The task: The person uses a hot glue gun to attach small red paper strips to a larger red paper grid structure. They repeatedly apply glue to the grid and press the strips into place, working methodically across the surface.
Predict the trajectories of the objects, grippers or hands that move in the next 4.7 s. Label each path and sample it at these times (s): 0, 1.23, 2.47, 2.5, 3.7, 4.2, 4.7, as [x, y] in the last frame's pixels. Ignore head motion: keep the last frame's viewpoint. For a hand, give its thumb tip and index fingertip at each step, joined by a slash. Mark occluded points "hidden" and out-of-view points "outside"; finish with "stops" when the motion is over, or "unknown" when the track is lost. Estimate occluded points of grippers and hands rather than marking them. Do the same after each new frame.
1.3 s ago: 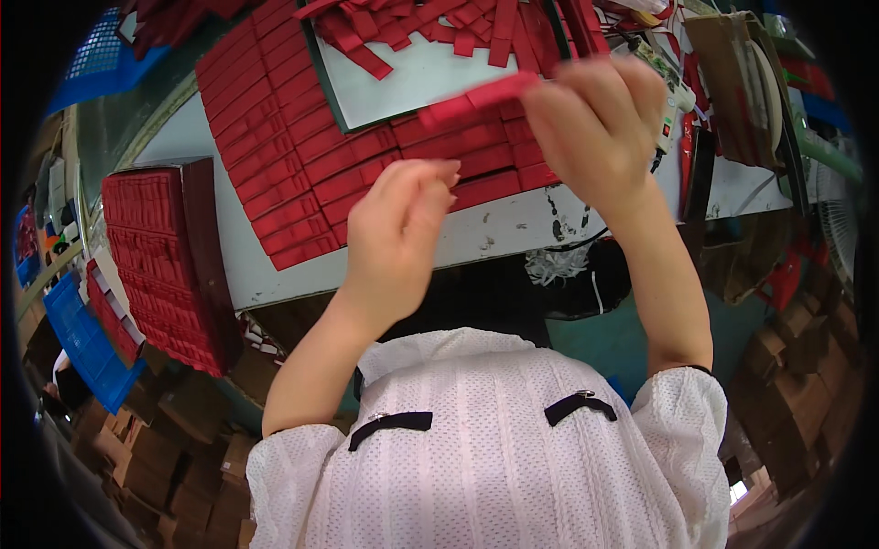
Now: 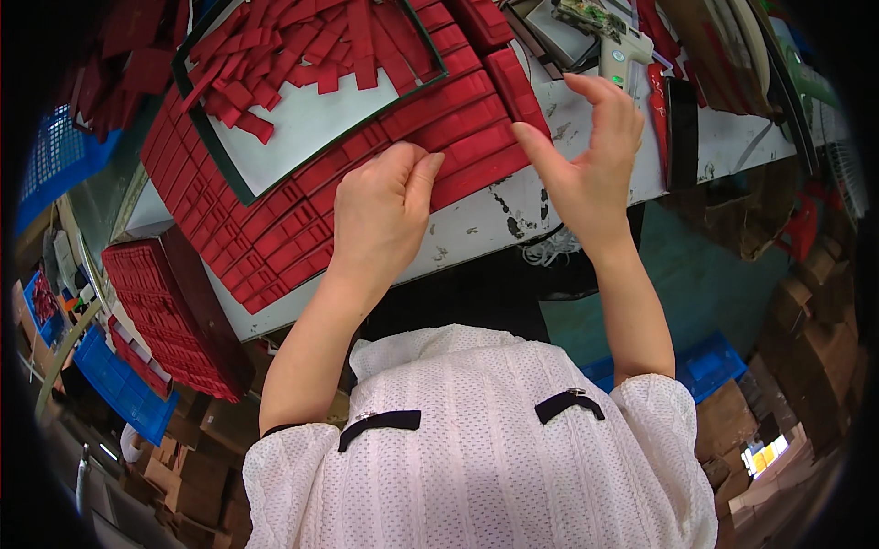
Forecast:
red ribbon strip: [361, 44] [361, 33] [482, 175] [482, 172] [478, 174] [477, 174] hidden
left hand: [434, 158]/[423, 168] [431, 195]/[474, 148] [446, 205]/[441, 213] [444, 199]/[440, 207] [450, 192]/[434, 209] [440, 232]/[438, 208] [517, 220]/[564, 153]
right hand: [525, 129]/[568, 80] [361, 38]/[379, 10] [571, 167]/[575, 149] [583, 160]/[587, 141] [519, 157]/[565, 113] [518, 152]/[566, 111] [603, 123]/[623, 109]

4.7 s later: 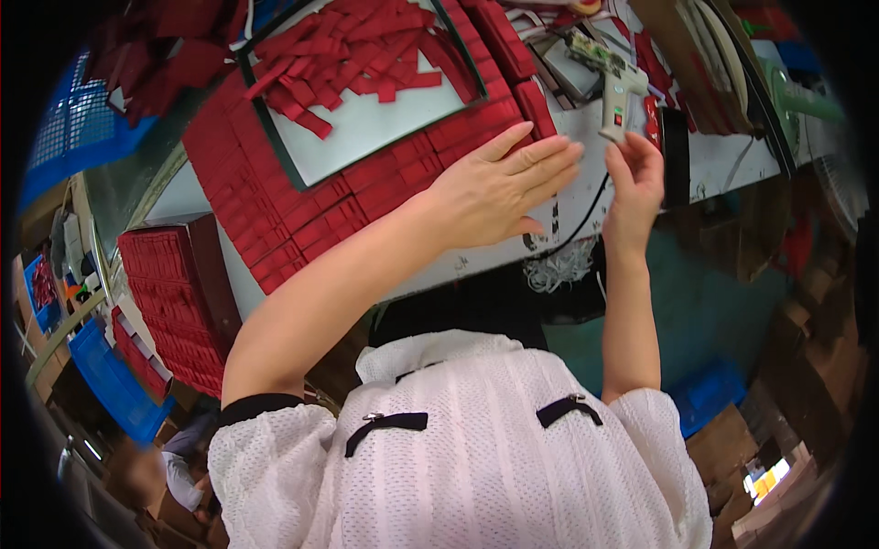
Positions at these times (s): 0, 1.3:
shallow black-rimmed tray of red strips: [357, 82] [531, 58]
left hand: [533, 229]/[574, 170] [221, 112]/[206, 97]
right hand: [605, 146]/[623, 136] [650, 138]/[657, 167]

